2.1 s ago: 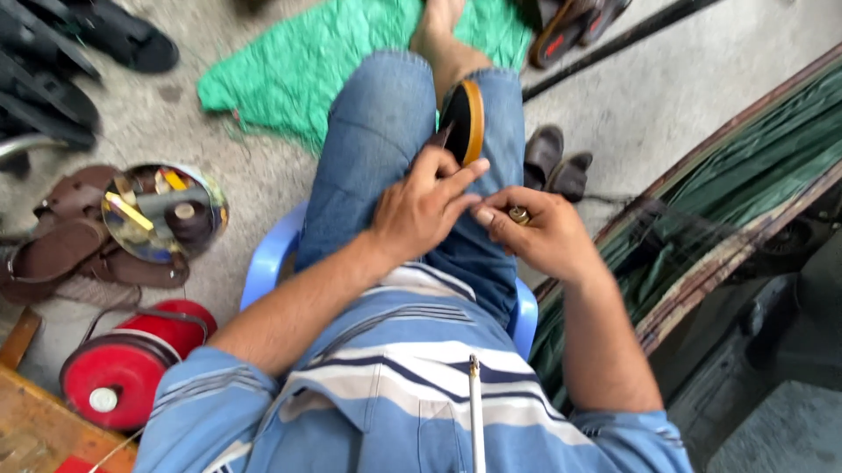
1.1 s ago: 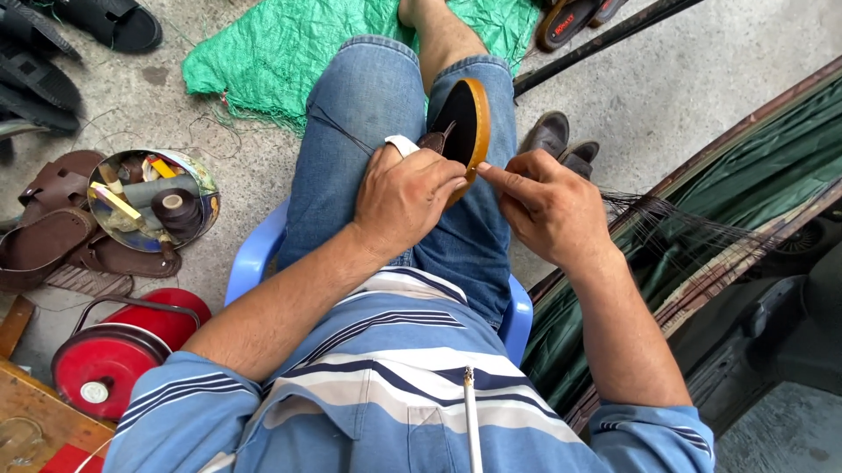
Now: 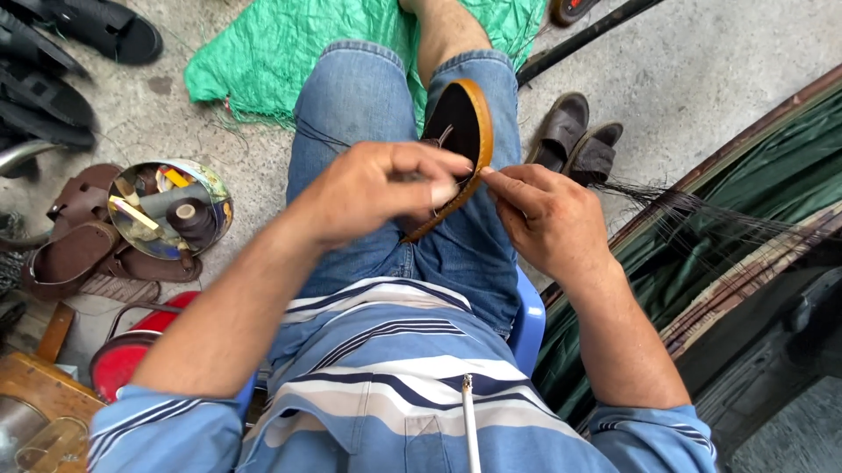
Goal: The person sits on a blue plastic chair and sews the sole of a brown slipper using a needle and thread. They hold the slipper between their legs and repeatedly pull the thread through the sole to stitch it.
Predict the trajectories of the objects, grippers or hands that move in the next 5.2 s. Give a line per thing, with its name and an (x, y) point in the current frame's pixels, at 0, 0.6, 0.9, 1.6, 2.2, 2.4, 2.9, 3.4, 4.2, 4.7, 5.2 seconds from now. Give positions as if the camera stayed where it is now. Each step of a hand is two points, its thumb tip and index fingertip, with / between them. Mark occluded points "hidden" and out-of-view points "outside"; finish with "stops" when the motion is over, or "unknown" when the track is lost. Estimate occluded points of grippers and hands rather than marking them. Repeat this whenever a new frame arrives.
brown slipper with tan sole: (455, 151) (456, 159) (451, 155) (440, 163) (436, 162) (444, 157) (433, 168) (443, 157) (450, 135) (452, 145) (450, 160)
brass-handled stitching awl: (495, 177) (567, 168) (549, 191) (827, 185) (522, 182) (528, 181) (545, 161) (483, 179) (492, 161) (494, 170) (537, 167)
black sewing thread: (329, 138) (505, 169) (493, 174) (441, 180) (473, 181) (481, 175) (441, 156) (319, 144) (319, 144) (328, 144) (506, 161)
left hand: (443, 201)/(452, 196) (457, 164)/(490, 151) (445, 172)/(480, 150) (418, 189)/(427, 171) (443, 247)/(456, 209) (451, 195)/(461, 163) (295, 100)/(300, 85) (454, 196)/(455, 169) (474, 176)/(473, 169) (464, 204)/(475, 198) (463, 162)/(498, 150)
right hand: (500, 193)/(483, 179) (566, 208)/(536, 178) (495, 188)/(498, 180) outside (483, 181)/(482, 171) (487, 181)/(485, 170) (552, 180)/(531, 153) (500, 193)/(473, 173) (503, 171)/(488, 166) (506, 180)/(487, 171) (553, 192)/(527, 173)

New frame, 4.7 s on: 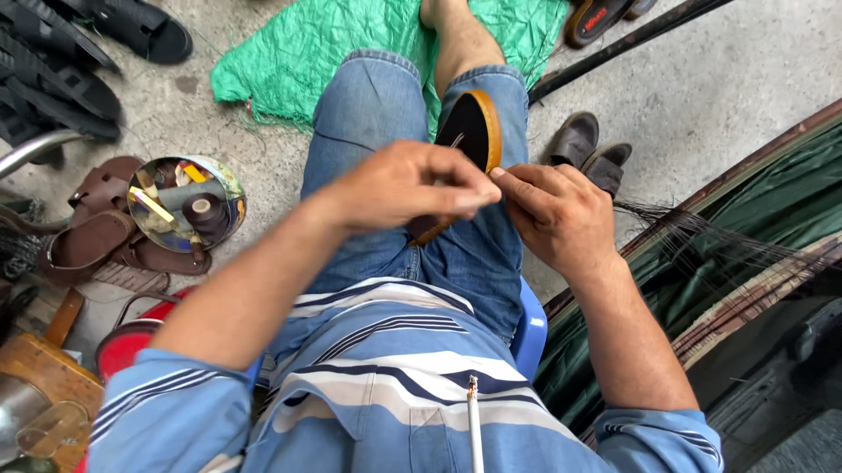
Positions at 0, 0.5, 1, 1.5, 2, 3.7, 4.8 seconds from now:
brown slipper with tan sole: (464, 151) (461, 166) (456, 164) (442, 174) (427, 179) (427, 179) (458, 174)
brass-handled stitching awl: (503, 179) (544, 178) (550, 189) (544, 208) (548, 201) hidden (531, 207)
black sewing thread: (349, 143) (514, 169) (504, 180) (493, 189) (498, 190) (453, 179) (492, 202)
left hand: (473, 207)/(483, 202) (473, 169)/(508, 159) (454, 190)/(487, 139) (424, 204)/(447, 149) (476, 209)/(492, 173) (421, 205)/(427, 177) (460, 191)/(476, 165)
right hand: (514, 189)/(496, 179) (558, 203)/(534, 183) (519, 181)/(525, 162) (549, 182)/(537, 161) (523, 196)/(524, 185) unknown

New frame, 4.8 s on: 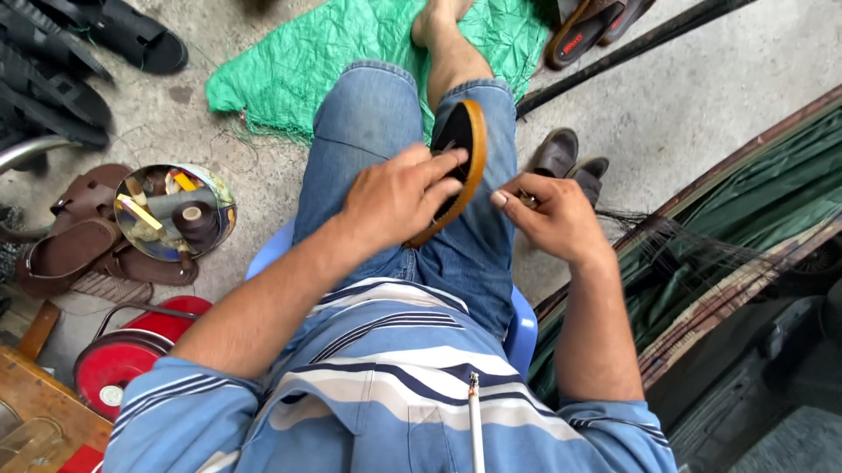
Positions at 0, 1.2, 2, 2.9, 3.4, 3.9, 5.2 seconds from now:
brown slipper with tan sole: (455, 168) (460, 144) (463, 159) (458, 163) (456, 154) (460, 141) (449, 162)
brass-handled stitching awl: (525, 198) (498, 167) (500, 168) (552, 183) (524, 192) (536, 166) (743, 130)
black sewing thread: (488, 194) (358, 147) (459, 177) (504, 170) (490, 179) (492, 164) (457, 175)
left hand: (458, 185)/(472, 160) (473, 179)/(474, 171) (449, 175)/(449, 177) (466, 153)/(500, 132) (483, 162)/(496, 152) (484, 169)/(492, 158) (441, 183)/(447, 175)
right hand: (496, 191)/(501, 197) (516, 188)/(491, 166) (509, 181)/(496, 173) (526, 192)/(528, 153) (491, 194)/(506, 193) (496, 164)/(502, 154) (745, 107)/(754, 87)

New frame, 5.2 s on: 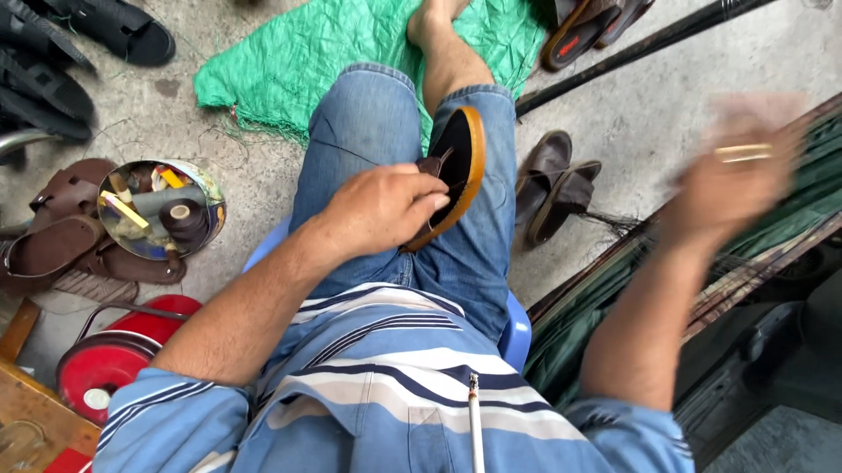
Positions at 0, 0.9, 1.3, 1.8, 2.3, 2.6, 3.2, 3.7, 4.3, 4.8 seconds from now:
brown slipper with tan sole: (451, 175) (459, 154) (443, 176) (462, 151) (466, 143) (464, 172) (467, 162) (456, 171) stops
brass-handled stitching awl: (742, 154) (533, 197) (501, 179) (498, 178) (506, 168) (501, 178) (502, 178) (540, 189) (491, 194) (724, 146)
black sewing thread: (458, 185) (490, 194) (447, 170) (354, 136) (354, 136) (462, 185) (352, 137) (498, 177) (455, 183) (486, 177)
left hand: (443, 197)/(449, 187) (475, 200)/(476, 162) (276, 84)/(265, 56) (475, 188)/(474, 181) (487, 183)/(492, 174) (444, 185)/(441, 187) (469, 179)/(504, 155) (468, 180)/(494, 153) (450, 194)/(462, 150) (443, 188)/(447, 176)
right hand: (745, 131)/(754, 112) (495, 195)/(498, 194) (522, 198)/(495, 173) (518, 201)/(492, 176) (513, 188)/(500, 174) (510, 193)/(496, 181) (522, 206)/(503, 180) (506, 181)/(507, 173) (470, 193)/(463, 179) (703, 127)/(705, 93)

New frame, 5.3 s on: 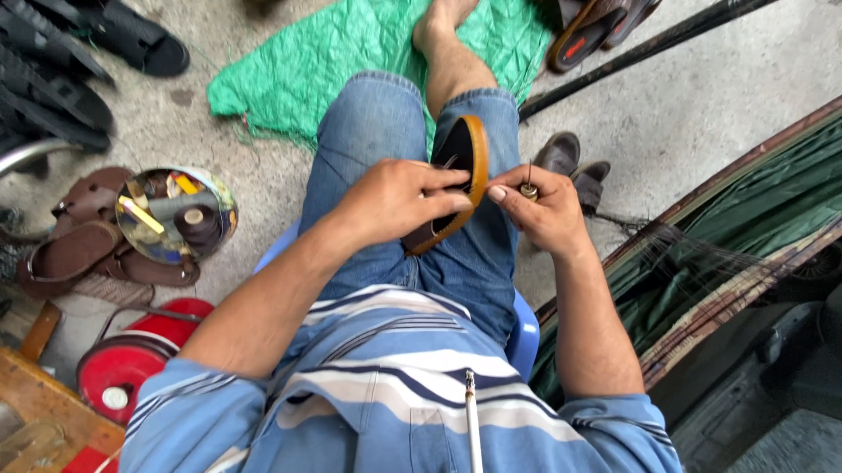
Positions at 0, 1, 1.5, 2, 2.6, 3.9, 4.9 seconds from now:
brown slipper with tan sole: (453, 180) (458, 172) (466, 154) (457, 180) (460, 182) (455, 180) (466, 164)
brass-handled stitching awl: (529, 188) (500, 178) (506, 175) (503, 177) (554, 180) (657, 146) (542, 190)
black sewing thread: (485, 191) (355, 148) (355, 148) (469, 182) (515, 174) (491, 183) (498, 181)
left hand: (457, 199)/(468, 172) (470, 192)/(470, 171) (487, 186)/(490, 178) (446, 185)/(442, 182) (477, 171)/(506, 156) (444, 200)/(452, 188) (481, 196)/(486, 157)
right hand: (494, 189)/(493, 183) (511, 193)/(489, 176) (518, 191)/(502, 173) (513, 188)/(497, 178) (557, 216)/(532, 177) (634, 126)/(654, 93) (503, 191)/(508, 191)

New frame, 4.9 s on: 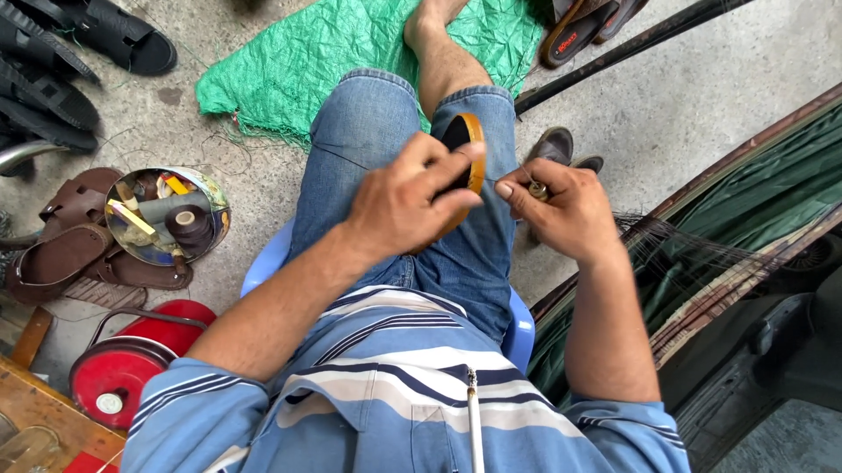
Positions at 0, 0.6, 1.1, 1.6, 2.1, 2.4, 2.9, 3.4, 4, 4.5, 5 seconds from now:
brown slipper with tan sole: (458, 164) (443, 180) (457, 151) (462, 148) (453, 181) (463, 177) (454, 184) (455, 187) (448, 190) (448, 190) (462, 189)
brass-handled stitching awl: (535, 189) (490, 168) (498, 170) (504, 161) (506, 176) (501, 172) (558, 191) (531, 182) (699, 159) (530, 173) (553, 181)
black sewing thread: (491, 181) (449, 162) (351, 140) (351, 140) (490, 170) (474, 169) (508, 180) (476, 181) (506, 168) (491, 174) (504, 178)
left hand: (473, 197)/(478, 157) (421, 161)/(437, 136) (481, 188)/(477, 175) (488, 178)/(489, 170) (474, 184)/(483, 184) (465, 173)/(479, 142) (470, 169)/(499, 152) (439, 199)/(466, 138) (419, 168)/(424, 166) (424, 233)/(441, 239) (467, 191)/(479, 166)
right hand: (496, 190)/(501, 190) (512, 181)/(480, 164) (515, 183)/(491, 161) (509, 171)/(500, 161) (507, 182)/(498, 174) (502, 183)/(496, 172) (524, 198)/(529, 150) (504, 180)/(501, 191) (740, 89)/(744, 124) (493, 170)/(491, 165) (516, 170)/(512, 155)

